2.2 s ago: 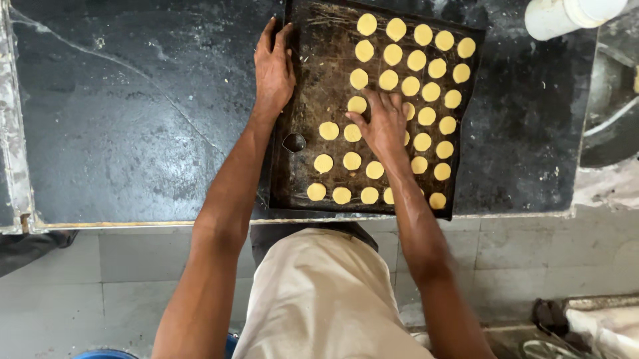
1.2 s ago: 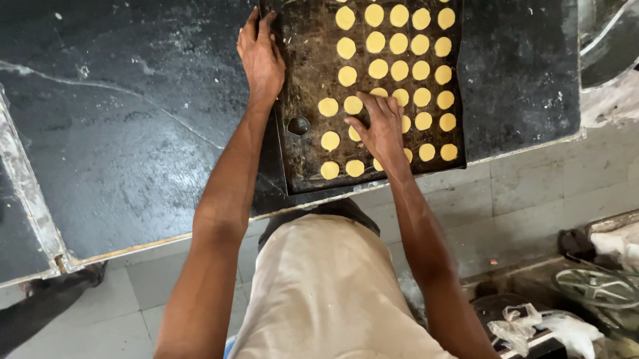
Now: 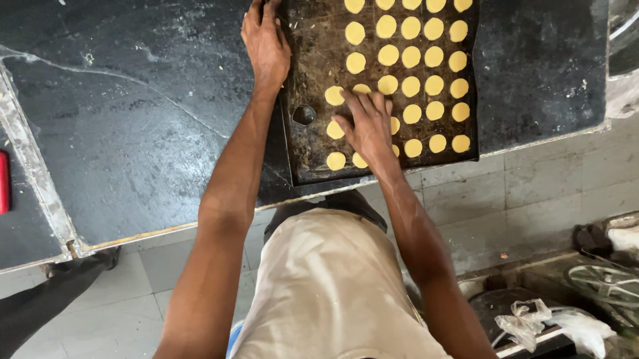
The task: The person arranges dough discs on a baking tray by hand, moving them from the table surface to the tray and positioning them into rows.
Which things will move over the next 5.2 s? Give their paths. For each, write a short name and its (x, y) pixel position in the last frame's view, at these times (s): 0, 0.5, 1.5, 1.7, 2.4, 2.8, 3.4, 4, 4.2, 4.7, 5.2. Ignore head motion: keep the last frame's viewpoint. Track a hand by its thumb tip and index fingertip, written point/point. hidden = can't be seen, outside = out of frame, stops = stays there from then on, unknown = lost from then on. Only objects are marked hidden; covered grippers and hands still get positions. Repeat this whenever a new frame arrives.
right hand: (331, 119)/(342, 92) (327, 119)/(335, 93) (330, 172)/(332, 151) (329, 165)/(334, 142) (320, 115)/(331, 92) (371, 137)/(385, 109) (421, 126)/(435, 103) (414, 128)/(423, 101) (407, 127)/(413, 102) (405, 102)/(415, 73) (397, 103)/(404, 74)

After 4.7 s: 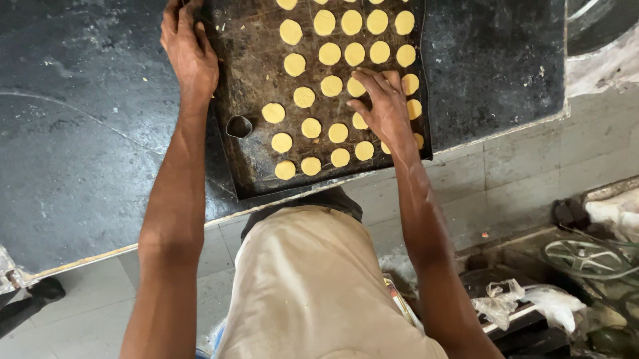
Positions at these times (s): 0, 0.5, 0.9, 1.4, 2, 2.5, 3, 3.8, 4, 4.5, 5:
yellow dough disc: (332, 86) (332, 86) (327, 92) (334, 98) (327, 104) outside outside outside stops
yellow dough disc: (356, 87) (356, 87) (356, 87) (356, 87) (356, 87) (356, 87) (356, 87) (357, 101) (329, 79) outside outside
left hand: (199, 26)/(196, 3) (198, 31)/(196, 9) (195, 32)/(191, 12) (194, 34)/(188, 16) (194, 35)/(187, 15) (190, 39)/(184, 9) (191, 39)/(185, 13) (197, 35)/(193, 10) (190, 33)/(182, 4) (189, 38)/(170, 2) (194, 37)/(179, 4)
right hand: (350, 105)/(357, 75) (342, 107)/(345, 76) (319, 103)/(315, 79) (322, 108)/(325, 99) (320, 107)/(315, 95) outside outside (352, 102)/(357, 89) (327, 78)/(331, 65) outside outside

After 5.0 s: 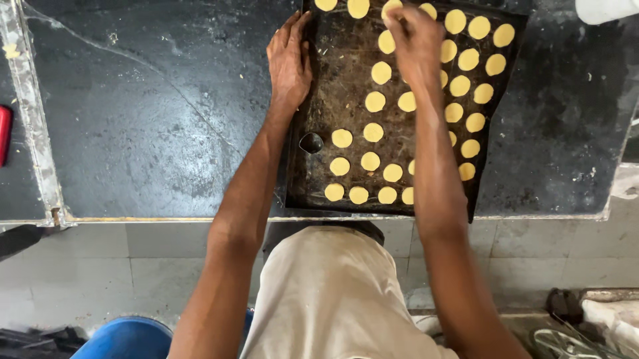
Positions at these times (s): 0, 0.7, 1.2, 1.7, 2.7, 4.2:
yellow dough disc: (430, 104) (437, 105) (404, 92) (315, 35) stops
yellow dough disc: (407, 102) (407, 102) (407, 102) (407, 102) (409, 100) (355, 39)
left hand: (303, 44)/(304, 14) (311, 41)/(316, 12) (305, 45)/(306, 13) (300, 45)/(299, 13) (387, 116)/(394, 103) (341, 183)/(355, 164)
right hand: (386, 20)/(387, 13) (441, 117)/(448, 99) (402, 91)/(410, 84) (313, 28)/(315, 21) (410, 112)/(419, 93) (471, 156)/(475, 147)

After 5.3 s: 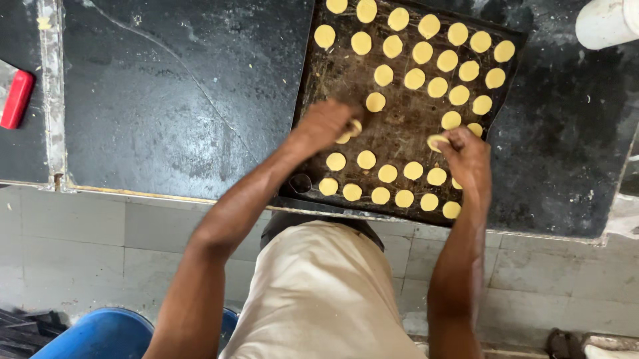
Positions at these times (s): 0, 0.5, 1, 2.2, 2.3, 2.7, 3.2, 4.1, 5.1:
yellow dough disc: (354, 127) (313, 65) (317, 62) stops
yellow dough disc: (437, 143) (340, 73) (351, 68) stops
yellow dough disc: (437, 87) (437, 87) (437, 87) hidden hidden (427, 93) (310, 92) stops
yellow dough disc: (342, 138) (342, 138) (342, 138) (342, 138) (342, 138) (342, 138) (342, 138) (340, 143) (303, 126)
left hand: (347, 120)/(355, 115) (308, 59)/(312, 51) (307, 29)/(316, 19) (412, 70)/(419, 63) (420, 64)/(426, 57) (318, 40)/(320, 26) (286, 79)/(297, 66) (344, 143)/(350, 122) (300, 139)/(302, 123)
right hand: (434, 142)/(439, 134) (340, 68)/(342, 60) (351, 40)/(356, 28) (445, 91)/(449, 77) (440, 89)/(446, 73) (423, 90)/(426, 82) (307, 87)/(309, 77) outside/(386, 355) (333, 168)/(334, 152)

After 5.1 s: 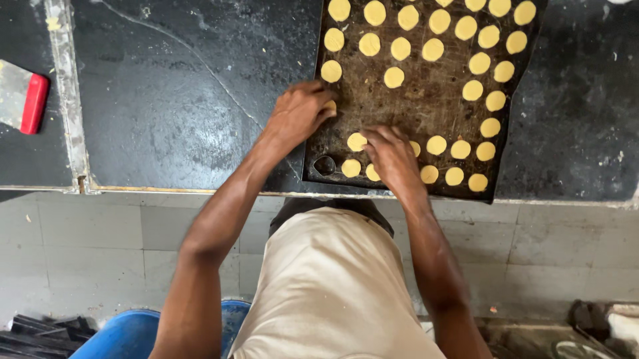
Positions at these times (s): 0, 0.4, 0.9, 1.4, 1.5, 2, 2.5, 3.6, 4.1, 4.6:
metal ring cutter: (324, 166) (324, 166) (324, 166) (324, 166) (324, 166) (325, 167) (326, 168) (306, 135) (310, 131) (288, 123)
yellow dough disc: (356, 142) (356, 142) (356, 142) (366, 123) (366, 95) (369, 85) stops
yellow dough disc: (350, 168) (350, 168) (350, 168) (350, 168) (350, 168) (350, 168) (351, 174) (330, 138) stops
yellow dough disc: (390, 141) (390, 141) (390, 141) (390, 141) (390, 141) (390, 141) (390, 141) (389, 134) (327, 166) (327, 161)
left hand: (330, 120)/(331, 104) (320, 186)/(326, 150) (317, 169)/(317, 143) (321, 158)/(320, 134) (324, 157)/(323, 132) (341, 166)/(345, 149) (326, 181)/(328, 169) (303, 150)/(296, 142) (307, 146)/(301, 137) (288, 137)/(285, 123)
right hand: (364, 147)/(364, 131) (355, 146)/(363, 132) (364, 111)/(364, 98) (367, 117)/(369, 113) (367, 95)/(368, 90) (390, 130)/(390, 119) (354, 179)/(355, 161) (384, 142)/(390, 123) (330, 168)/(329, 157) (424, 164)/(426, 154)

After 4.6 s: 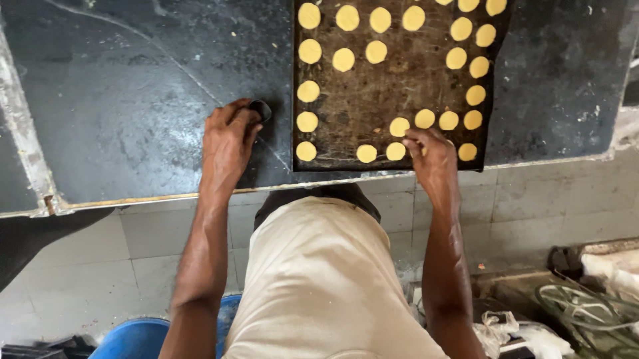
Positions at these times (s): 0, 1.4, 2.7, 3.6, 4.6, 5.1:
yellow dough disc: (366, 154) (360, 141) (354, 122) hidden (350, 121) (350, 121)
yellow dough disc: (424, 119) (424, 119) (424, 119) (432, 124) (385, 78) (385, 78)
yellow dough disc: (423, 152) (423, 152) (423, 152) (423, 152) (433, 152) (408, 134)
left hand: (260, 128)/(255, 113) (348, 142)/(366, 128) (351, 135)/(354, 108) (379, 124)/(379, 103) (414, 153)/(427, 145) (399, 138)/(405, 128)
right hand: (407, 143)/(408, 133) (415, 117)/(416, 106) (397, 153)/(400, 142) (424, 129)/(434, 116) (458, 145)/(462, 133) (445, 148)/(454, 142)

